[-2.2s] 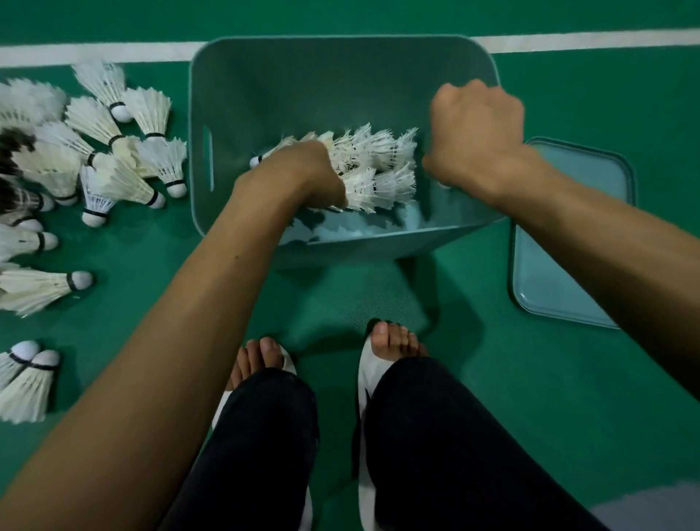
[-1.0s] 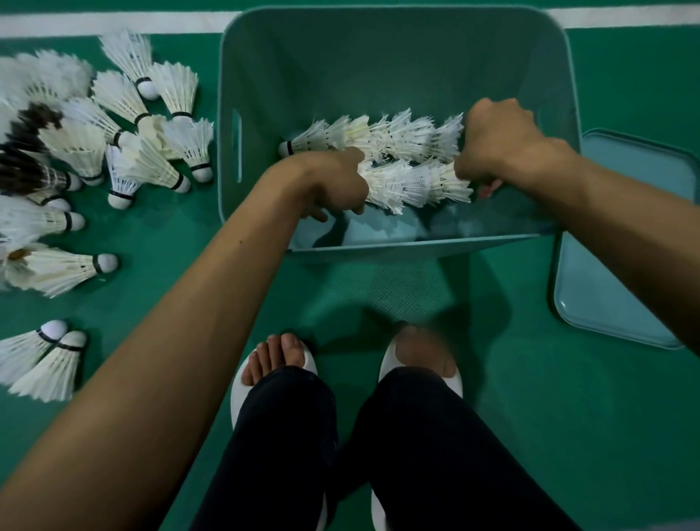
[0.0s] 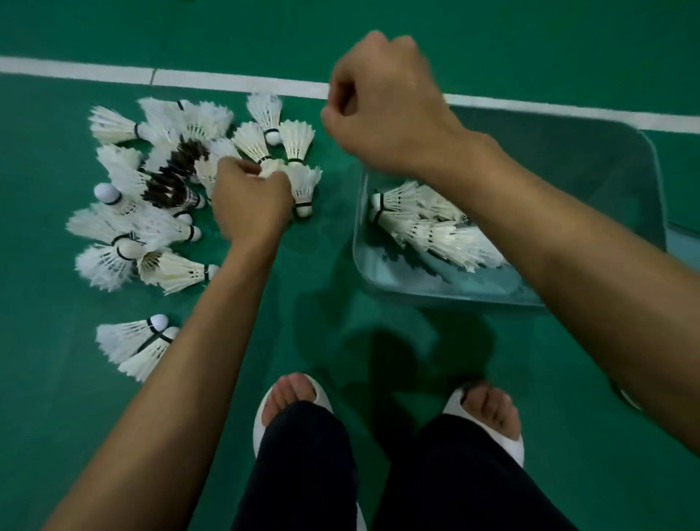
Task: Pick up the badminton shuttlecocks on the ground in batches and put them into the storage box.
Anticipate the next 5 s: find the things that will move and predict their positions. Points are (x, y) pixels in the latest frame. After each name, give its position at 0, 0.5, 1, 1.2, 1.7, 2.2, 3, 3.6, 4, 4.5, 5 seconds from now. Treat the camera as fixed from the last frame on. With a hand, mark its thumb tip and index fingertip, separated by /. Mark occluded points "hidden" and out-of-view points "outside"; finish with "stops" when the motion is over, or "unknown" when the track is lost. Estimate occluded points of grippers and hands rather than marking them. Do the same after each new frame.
white shuttlecock: (303, 188) (304, 203) (335, 122) (345, 98) (462, 87) (415, 271) (390, 275) stops
cream shuttlecock: (259, 212) (241, 222) (271, 195) (268, 203) (250, 142) (409, 148) (447, 164) (433, 175) (437, 208) (480, 241) (461, 277)
bluish-white shuttlecock: (244, 206) (244, 206) (261, 198) (269, 195) (298, 182) (449, 197) (470, 227) (439, 275) (438, 278) (441, 279) (426, 281)
left hand: (276, 173)/(257, 168) (252, 240)/(226, 210) (266, 217)/(252, 183) (267, 217)/(252, 188) (294, 150)/(264, 137) (457, 162)/(420, 155) (480, 200)/(458, 183) (467, 209)/(432, 190) (425, 224)/(423, 205) (469, 244)/(453, 217) (404, 259)/(404, 273)
right hand: (336, 101)/(333, 112) (291, 189)/(292, 182) (317, 82)/(333, 80) (338, 64)/(350, 76) (486, 62)/(484, 68) (428, 267)/(435, 262) (509, 213)/(489, 187) (444, 262)/(448, 251) (446, 265)/(450, 266) (483, 236)/(495, 232) (468, 269)/(479, 267)

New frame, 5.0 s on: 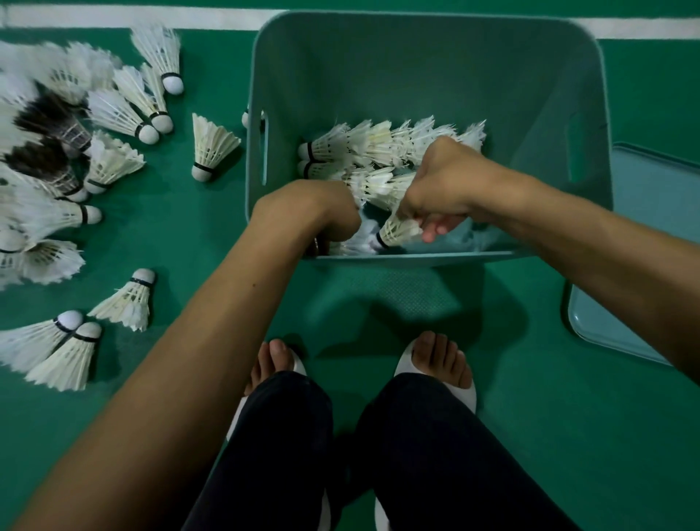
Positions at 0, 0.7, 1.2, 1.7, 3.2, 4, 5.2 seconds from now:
white shuttlecock: (247, 100) (247, 100) (247, 100) (241, 92) (421, 234) (401, 235) (401, 235)
cream shuttlecock: (398, 229) (367, 228) (369, 233) (369, 233) hidden hidden hidden
bluish-white shuttlecock: (359, 238) (342, 242) (340, 233) (340, 233) hidden hidden hidden
cream shuttlecock: (211, 147) (211, 147) (187, 136) (161, 124) (395, 118) (389, 136) (455, 233)
left hand: (331, 216)/(336, 232) (329, 216)/(332, 228) (176, 87)/(176, 89) (183, 136)/(158, 138) (403, 153)/(366, 168) (398, 164)/(361, 182) (384, 189)/(375, 140)
right hand: (404, 220)/(417, 215) (376, 224)/(387, 226) outside/(258, 31) (234, 93)/(242, 82) (435, 204)/(433, 213) (442, 211)/(442, 212) (466, 214)/(459, 195)

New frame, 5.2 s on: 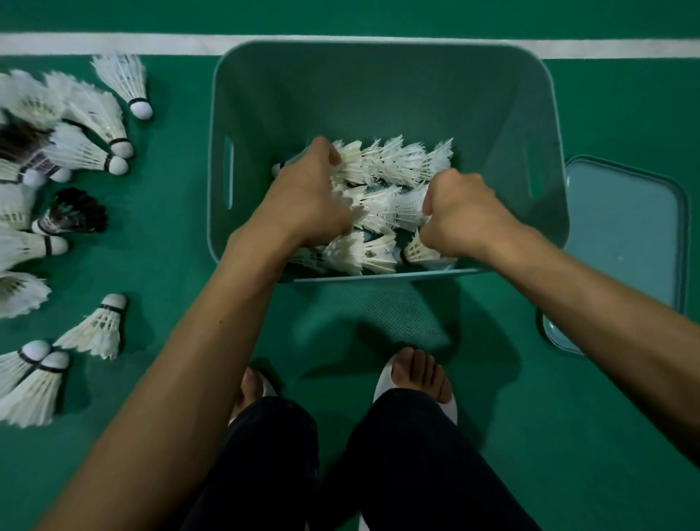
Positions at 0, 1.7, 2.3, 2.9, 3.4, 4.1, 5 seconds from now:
cream shuttlecock: (96, 327) (96, 327) (96, 327) (96, 327) (91, 322) (384, 116) (424, 246)
bright white shuttlecock: (19, 365) (19, 365) (19, 365) (19, 365) (84, 336) (281, 90) (381, 169)
white shuttlecock: (35, 391) (35, 391) (35, 391) hidden hidden (299, 112) (377, 210)
left hand: (352, 209)/(343, 162) (353, 248)/(369, 256) (347, 242)/(373, 247) (24, 329)/(14, 307) (86, 365)/(52, 340) (332, 136)/(277, 106) (401, 193)/(370, 181)
right hand: (435, 231)/(427, 212) (446, 250)/(444, 245) (431, 244)/(432, 250) (32, 332)/(57, 336) (143, 345)/(104, 316) (398, 48)/(405, 130) (452, 232)/(443, 240)

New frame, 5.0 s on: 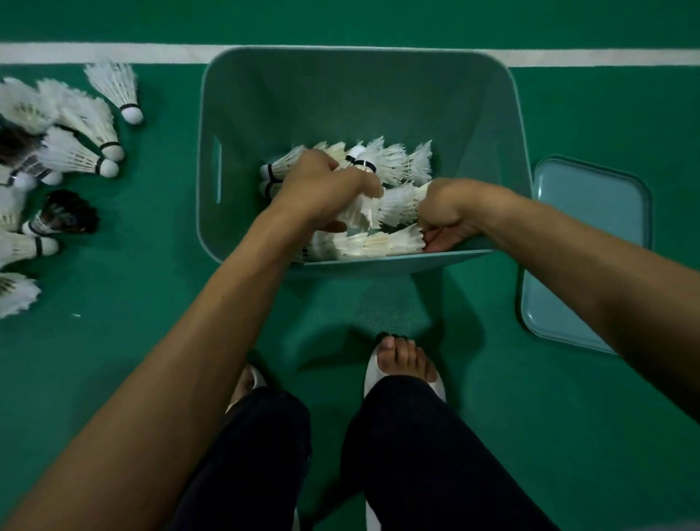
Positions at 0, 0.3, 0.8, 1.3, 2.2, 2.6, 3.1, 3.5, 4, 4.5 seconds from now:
bright white shuttlecock: (362, 164) (389, 158) (428, 137) (414, 157) (440, 245) (429, 235) (423, 240) stops
white shuttlecock: (359, 203) (379, 198) (401, 158) (361, 192) (335, 199) (335, 201) (334, 187) (294, 142) (268, 137) hidden
left hand: (380, 186)/(351, 176) (396, 169)/(400, 173) (407, 154)/(410, 133) (372, 186)/(367, 175) (332, 212)/(336, 198) (341, 211)/(340, 196) (337, 170)/(324, 173) (289, 166)/(294, 162) (304, 166)/(285, 135) (223, 156)/(243, 94)
right hand: (432, 224)/(424, 232) (418, 172)/(418, 210) (415, 172)/(412, 174) (435, 145)/(440, 128) (435, 224)/(439, 206) (440, 215)/(437, 208) (412, 186)/(431, 191) (314, 160)/(322, 152) (292, 145)/(297, 146) (315, 117)/(320, 132)

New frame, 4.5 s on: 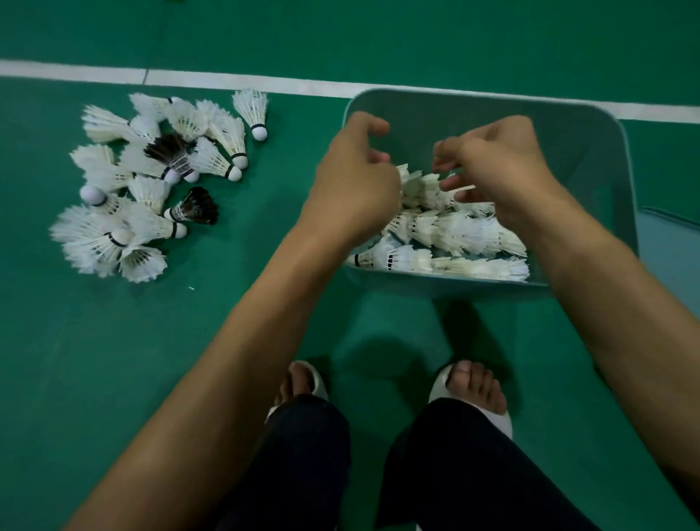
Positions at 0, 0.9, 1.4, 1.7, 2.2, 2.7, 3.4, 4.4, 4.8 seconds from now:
black shuttlecock: (194, 207) (182, 206) (184, 135) (238, 79) (437, 188) (425, 178) stops
frayed white shuttlecock: (142, 263) (142, 263) (191, 248) (182, 180) (396, 143) (396, 145) (439, 178) (427, 182) hidden
white shuttlecock: (155, 227) (155, 227) (163, 231) (206, 175) (419, 150) (418, 152) (437, 195) (415, 244) (461, 161)
frayed white shuttlecock: (98, 251) (98, 251) (100, 253) (123, 255) stops
left hand: (369, 175)/(391, 129) (145, 277)/(128, 247) (173, 241)/(175, 242) (190, 186)/(178, 206) (408, 152)/(392, 165) (400, 150)/(396, 167) (422, 179)/(430, 185) (412, 241)/(417, 237) (446, 205)/(457, 179)
right hand: (439, 151)/(438, 164) (203, 236)/(181, 214) (184, 174)/(186, 151) (270, 86)/(256, 85) (444, 186)/(450, 172) (443, 150)/(426, 164) (486, 190)/(474, 127) (422, 150)/(428, 181) (492, 185)/(473, 211)

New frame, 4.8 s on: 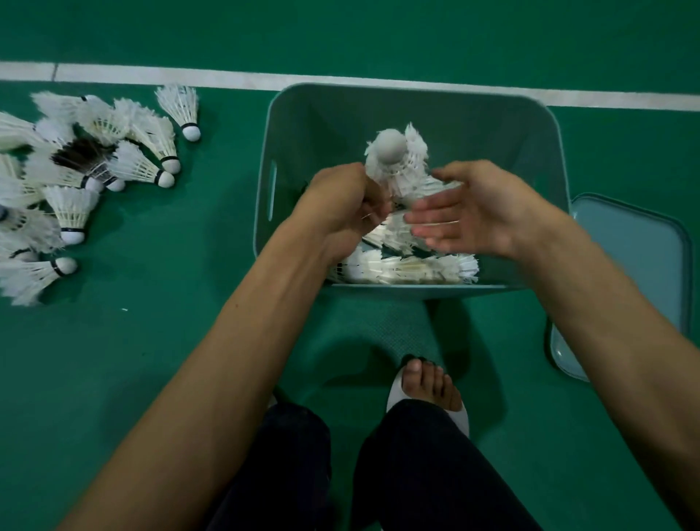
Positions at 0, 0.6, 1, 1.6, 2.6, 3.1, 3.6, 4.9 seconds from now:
white shuttlecock: hidden (325, 184) (322, 175) (319, 160) (324, 164) stops
black shuttlecock: (350, 181) (350, 181) (350, 181) (361, 163) (359, 170) stops
white shuttlecock: (394, 159) (414, 166) (376, 183) (389, 168) (390, 161) stops
white shuttlecock: (139, 165) (139, 165) (139, 165) (139, 165) (139, 165) (119, 159) (152, 175) (419, 168)
ragged white shuttlecock: (13, 247) (13, 247) (13, 247) (13, 247) (13, 247) (13, 247) (82, 205) (374, 201)
frayed white shuttlecock: (34, 279) (34, 279) (34, 279) (34, 279) (34, 279) (6, 278) outside hidden
left hand: (383, 206)/(390, 178) (386, 215)/(384, 197) (341, 209)/(313, 179) (342, 190)/(330, 145) (115, 233)/(97, 225) (36, 264)/(20, 291) (37, 228)/(5, 215) (394, 219)/(355, 181)
right hand: (429, 182)/(413, 210) (418, 157)/(422, 159) (375, 180)/(387, 181) (394, 169)/(393, 174) (100, 170)/(105, 181) (119, 200)/(95, 180) (147, 168)/(136, 164) (439, 159)/(448, 157)

